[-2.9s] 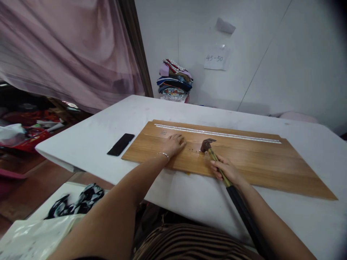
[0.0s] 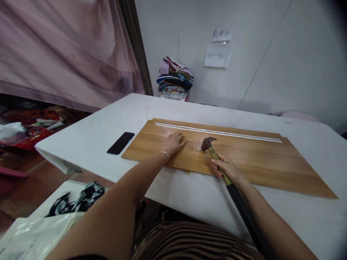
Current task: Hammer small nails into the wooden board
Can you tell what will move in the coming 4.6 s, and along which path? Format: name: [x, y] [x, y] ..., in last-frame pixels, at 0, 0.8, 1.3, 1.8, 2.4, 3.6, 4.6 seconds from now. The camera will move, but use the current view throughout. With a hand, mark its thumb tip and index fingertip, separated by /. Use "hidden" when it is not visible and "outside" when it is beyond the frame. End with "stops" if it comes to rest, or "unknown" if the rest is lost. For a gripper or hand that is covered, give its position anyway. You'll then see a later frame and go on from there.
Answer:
claw hammer with yellow and black handle: [229, 184] [229, 184] [230, 184] [230, 184] [229, 184] [223, 180] [222, 182]
right hand: [211, 160]/[212, 159] [210, 160]/[211, 158] [211, 159]/[212, 159] [211, 160]/[213, 159] [210, 160]/[213, 160] [206, 156]/[206, 154] [205, 159]/[203, 154]

